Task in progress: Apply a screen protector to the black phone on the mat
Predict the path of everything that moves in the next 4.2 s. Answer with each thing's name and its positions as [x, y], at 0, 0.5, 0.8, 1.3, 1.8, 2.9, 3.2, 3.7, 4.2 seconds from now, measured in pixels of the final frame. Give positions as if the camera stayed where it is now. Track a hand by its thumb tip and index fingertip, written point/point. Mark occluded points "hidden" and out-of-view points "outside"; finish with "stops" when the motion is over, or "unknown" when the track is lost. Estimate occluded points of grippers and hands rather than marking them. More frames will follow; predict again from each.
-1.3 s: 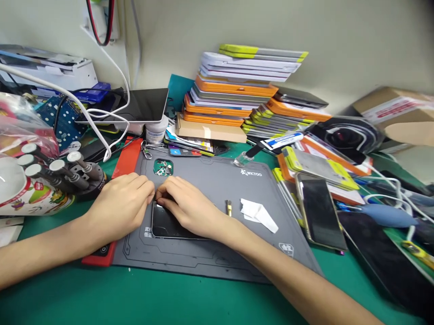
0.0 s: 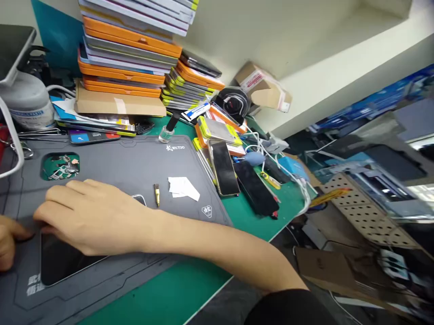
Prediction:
clear glass screen protector: [75, 255] [88, 250] [91, 249] [91, 252] [88, 252] [99, 244] [99, 244] [103, 238] [101, 241]
right hand: [47, 220]/[43, 216] [72, 218]/[48, 230] [71, 220]/[51, 232] [66, 225]/[51, 235] [72, 220]/[54, 234] [71, 180]/[66, 183] [136, 171]/[130, 170] [143, 214]/[137, 208] [126, 240]/[128, 218]

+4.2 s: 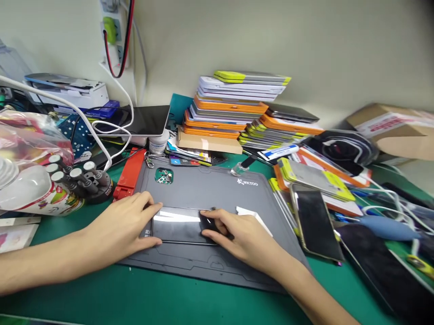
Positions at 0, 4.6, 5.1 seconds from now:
right hand: [205, 231]/[205, 218] [216, 240]/[213, 206] [216, 239]/[208, 210]

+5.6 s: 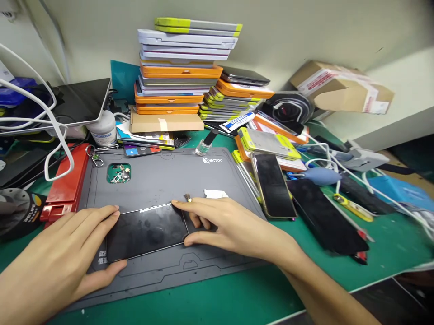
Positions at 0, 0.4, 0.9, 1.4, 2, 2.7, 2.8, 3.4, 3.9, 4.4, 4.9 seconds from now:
clear glass screen protector: [147, 231] [147, 231] [147, 234] [141, 234] [139, 235] [139, 236] [140, 232] [143, 235] [145, 234] stops
left hand: [116, 258]/[116, 215] [131, 304]/[124, 220] [120, 261]/[115, 220] [120, 267]/[117, 220] [120, 264]/[113, 218] [123, 265]/[115, 216] [125, 265]/[116, 215] [122, 260]/[121, 218] [112, 260]/[118, 233] [107, 258]/[119, 231] [108, 259]/[118, 234]
right hand: [184, 245]/[171, 209] [185, 247]/[172, 207] [191, 213]/[177, 204] [180, 243]/[171, 220] [184, 271]/[174, 242] [178, 275]/[169, 246] [174, 274]/[166, 245] [185, 235]/[174, 226] [187, 240]/[178, 231] stops

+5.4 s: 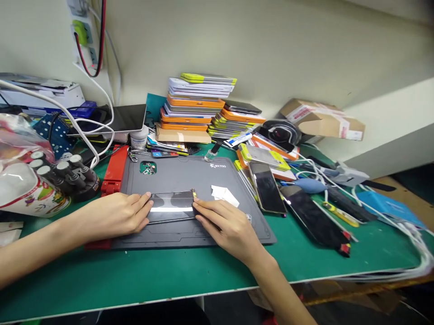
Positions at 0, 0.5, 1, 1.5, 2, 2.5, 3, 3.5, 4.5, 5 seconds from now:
left hand: [143, 221]/[154, 203] [146, 224]/[151, 201] [145, 223]/[152, 203] [144, 222]/[153, 203] [144, 221]/[153, 203] [144, 220]/[152, 201] [145, 221]/[153, 203] [144, 221]/[153, 204] [139, 234]/[158, 208] unknown
right hand: [200, 215]/[194, 206] [199, 217]/[194, 209] [200, 217]/[196, 210] [201, 217]/[196, 212] [200, 218]/[196, 211] [200, 217]/[195, 209] [201, 217]/[195, 210] [202, 217]/[195, 208] [204, 216]/[198, 206] [209, 213]/[201, 206]

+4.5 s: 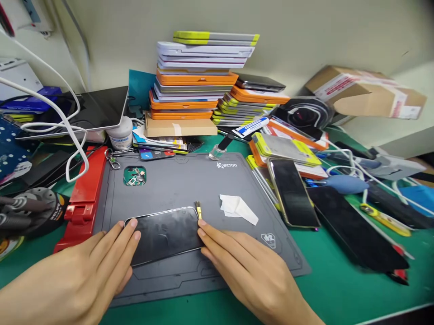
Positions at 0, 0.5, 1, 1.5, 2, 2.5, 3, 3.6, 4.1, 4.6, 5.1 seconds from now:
right hand: [210, 248]/[201, 235] [218, 246]/[205, 233] [214, 243]/[204, 233] [221, 233]/[203, 215] [173, 260]/[177, 234] [162, 281]/[156, 243] [206, 240]/[188, 229] [205, 272]/[194, 249] [203, 257]/[192, 226] [210, 261]/[194, 235] [202, 255]/[192, 233]

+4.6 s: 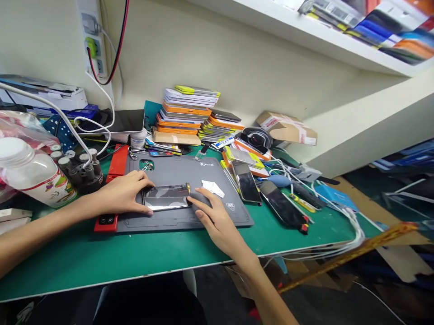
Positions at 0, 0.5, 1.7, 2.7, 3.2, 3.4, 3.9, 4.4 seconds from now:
right hand: [197, 211]/[187, 200] [192, 209]/[186, 197] [196, 206]/[189, 196] [197, 206]/[189, 197] [200, 206]/[190, 196] [204, 206]/[193, 198] stops

